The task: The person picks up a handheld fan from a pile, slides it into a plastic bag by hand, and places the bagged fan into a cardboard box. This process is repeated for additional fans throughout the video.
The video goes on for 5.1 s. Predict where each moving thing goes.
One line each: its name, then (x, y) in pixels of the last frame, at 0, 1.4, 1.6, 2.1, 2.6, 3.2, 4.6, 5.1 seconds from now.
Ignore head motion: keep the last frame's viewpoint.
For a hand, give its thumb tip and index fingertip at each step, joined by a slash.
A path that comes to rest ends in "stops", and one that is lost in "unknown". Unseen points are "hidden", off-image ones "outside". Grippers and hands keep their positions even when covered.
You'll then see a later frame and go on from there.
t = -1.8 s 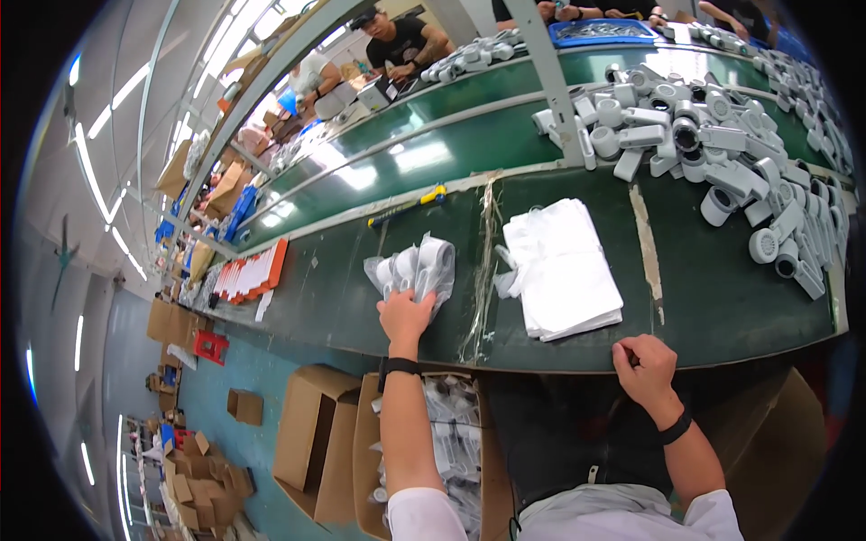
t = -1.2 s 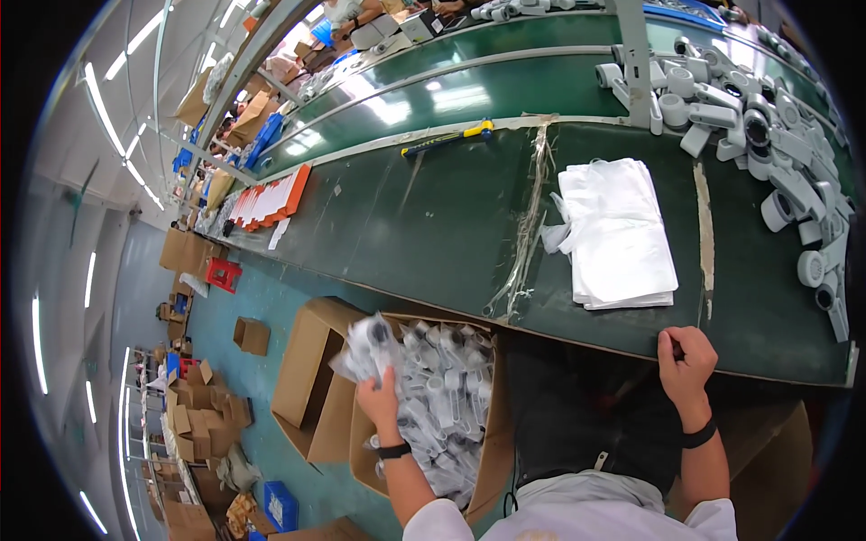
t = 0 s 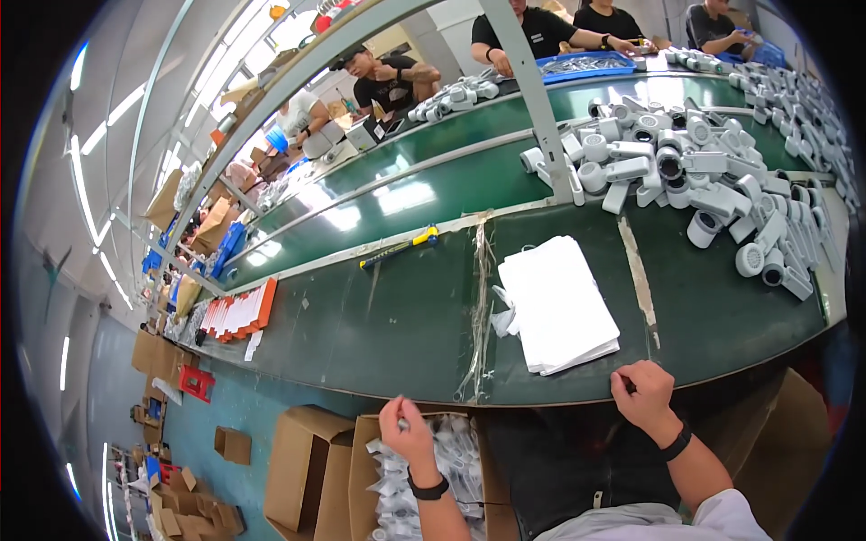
white handheld fan: (759, 249) (759, 249) (748, 252) (678, 330) (678, 330) (664, 334) (637, 319) (625, 320)
left hand: (406, 402)/(401, 398) (458, 338)/(458, 341) (458, 338)/(458, 340) (522, 345)/(511, 334) (559, 340)/(556, 336) (572, 339)/(568, 336) (556, 332)/(549, 325) (547, 322)/(542, 321)
right hand: (619, 374)/(623, 376) (758, 265)/(747, 238) (751, 262)/(740, 239) (660, 335)/(651, 331) (650, 340)/(639, 313) (627, 351)/(627, 333) (600, 339)/(598, 320) (596, 338)/(600, 320)

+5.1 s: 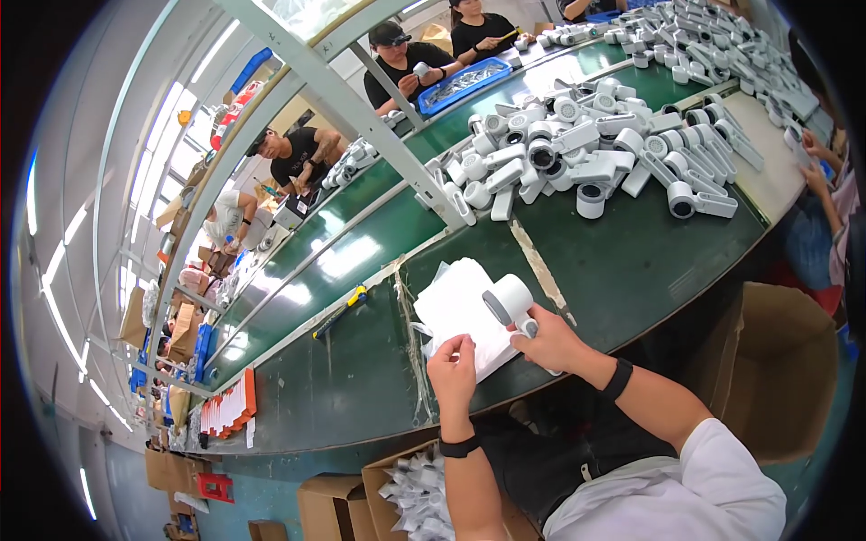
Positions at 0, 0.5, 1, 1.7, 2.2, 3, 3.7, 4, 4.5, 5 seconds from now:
white handheld fan: (520, 316) (519, 336) (507, 366) (507, 361) (515, 358) (520, 348) (491, 377) (423, 433) outside (454, 527)
clear plastic bag: (467, 322) (463, 321) (466, 320) (468, 331) (453, 340) (511, 340) (490, 378) (434, 426) outside (458, 528)
left hand: (467, 338)/(466, 338) (459, 337)/(457, 334) (457, 344)/(457, 338) (489, 366)/(485, 360) (489, 375)/(487, 371) (520, 382)/(521, 378) (506, 397)/(511, 377) (445, 453)/(449, 432) outside (466, 527)/(466, 536)
right hand: (513, 337)/(514, 321) (514, 358)/(510, 348) (511, 379)/(502, 330) (510, 377)/(507, 335) (514, 367)/(507, 336) (519, 368)/(521, 326) (514, 371)/(504, 351) (525, 394)/(522, 390) (559, 358)/(558, 355) (561, 357)/(561, 356)

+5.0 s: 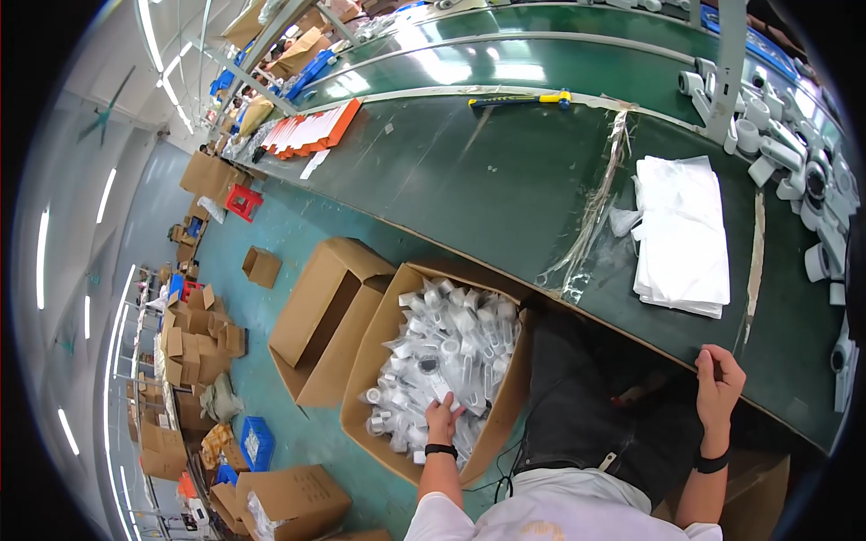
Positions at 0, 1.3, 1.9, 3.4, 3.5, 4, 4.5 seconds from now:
white handheld fan: hidden hidden hidden (745, 345) (743, 329) (736, 267) (716, 265)
left hand: (451, 393)/(439, 397) (580, 251)/(579, 244) (580, 251)/(580, 250) (675, 281)/(677, 274) (676, 281)/(679, 271) (681, 289)/(683, 278) (667, 249)/(661, 236)
right hand: (705, 352)/(704, 350) (801, 337)/(807, 328) (823, 267)/(828, 244) (717, 379)/(729, 349) (715, 363)/(727, 337) (707, 302)/(723, 281) (693, 303)/(702, 284)

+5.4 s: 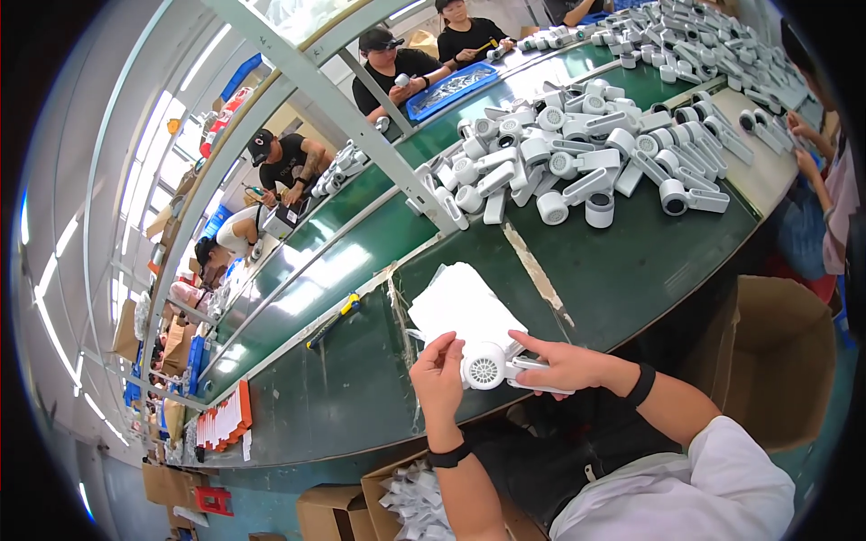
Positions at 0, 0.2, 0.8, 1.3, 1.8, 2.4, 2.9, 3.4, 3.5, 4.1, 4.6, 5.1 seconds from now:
white handheld fan: (509, 368) (504, 367) (509, 340) (505, 353) (450, 418) (485, 534) hidden hidden hidden hidden hidden hidden
clear plastic bag: (467, 322) (466, 323) (501, 337) (509, 365) (465, 417) (487, 538) hidden hidden hidden hidden hidden hidden
white handheld fan: (571, 196) (571, 196) (571, 196) (571, 196) (571, 196) (571, 196) (571, 196) (571, 196) (571, 196) (567, 201) (564, 273) (562, 324)
left hand: (460, 342)/(454, 335) (457, 346)/(452, 338) (520, 377)/(522, 370) (508, 387)/(495, 363) (477, 448)/(469, 424) outside outside (416, 430)/(414, 424) (421, 406)/(420, 401) (423, 396)/(424, 395) (482, 366)/(474, 357) (486, 353)/(482, 351)
right hand: (522, 379)/(516, 333) (518, 378)/(505, 338) (519, 353)/(524, 312) (515, 375)/(512, 347) (530, 395)/(525, 389) (562, 354)/(561, 352) (560, 356)/(559, 356) (576, 306)/(575, 291) (602, 258)/(603, 239) (585, 204)/(582, 189) (581, 289)/(578, 283) (578, 336)/(576, 330)

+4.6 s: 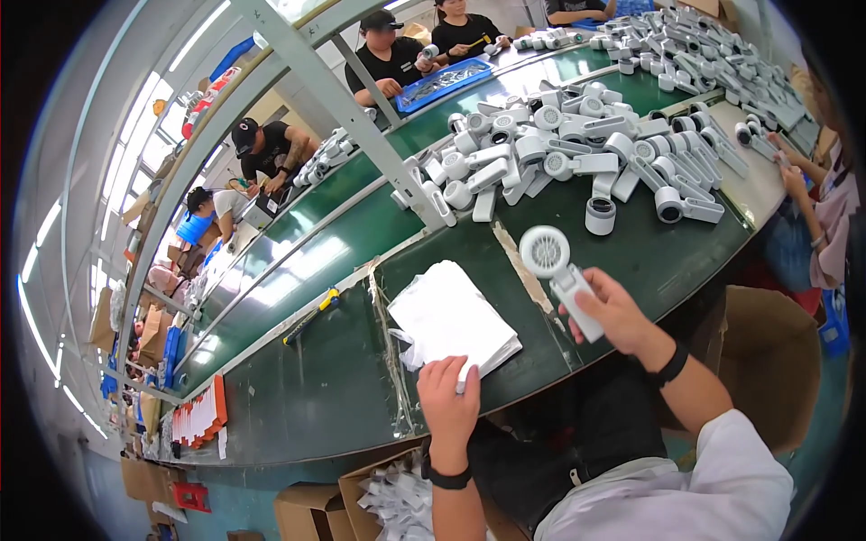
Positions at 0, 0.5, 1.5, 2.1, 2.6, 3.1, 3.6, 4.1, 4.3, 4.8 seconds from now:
white handheld fan: (560, 276) (555, 328) (506, 387) (494, 372) (490, 381) (534, 332) (515, 315) (518, 317) (513, 315) (502, 307)
left hand: (469, 369)/(461, 359) (473, 355)/(469, 354) (452, 339)/(447, 337) (451, 345)/(447, 345) (444, 346)/(444, 346) (463, 359)/(457, 348) (477, 347)/(476, 344) (482, 350)/(478, 343) (486, 353)/(481, 345) (447, 358)/(449, 353)
right hand: (577, 293)/(573, 286) (570, 341)/(568, 335) (529, 400)/(524, 384) (515, 384)/(514, 374) (516, 391)/(510, 377) (533, 379)/(525, 350) (498, 362)/(510, 329) (509, 358)/(516, 327) (504, 359)/(512, 325) (501, 344)/(508, 315)

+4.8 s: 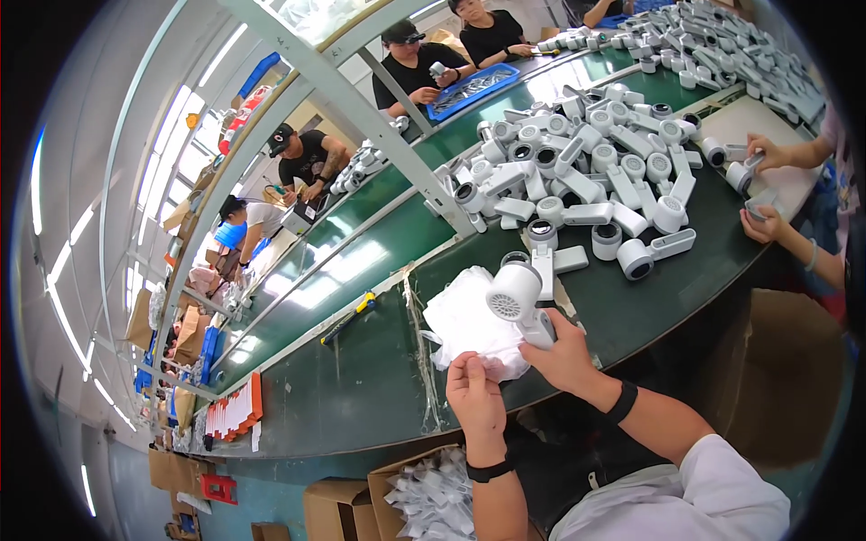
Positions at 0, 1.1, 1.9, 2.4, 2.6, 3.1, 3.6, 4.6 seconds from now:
white handheld fan: (525, 310) (553, 394) (539, 386) (535, 364) (529, 358) (531, 354) (486, 392) outside
clear plastic bag: (484, 338) (499, 339) (501, 339) (499, 340) (504, 343) (535, 361) (500, 395) outside
left hand: (472, 358)/(475, 353) (491, 354)/(495, 348) (500, 362)/(503, 350) (504, 360)/(499, 358) (542, 373)/(536, 368) (525, 387)/(517, 365) (508, 425)/(503, 396) outside
right hand: (524, 345)/(532, 318) (573, 404)/(551, 350) (561, 398)/(530, 349) (541, 381)/(533, 344) (539, 373)/(535, 334) (537, 372)/(534, 339) (545, 380)/(541, 377) (579, 359)/(577, 359)

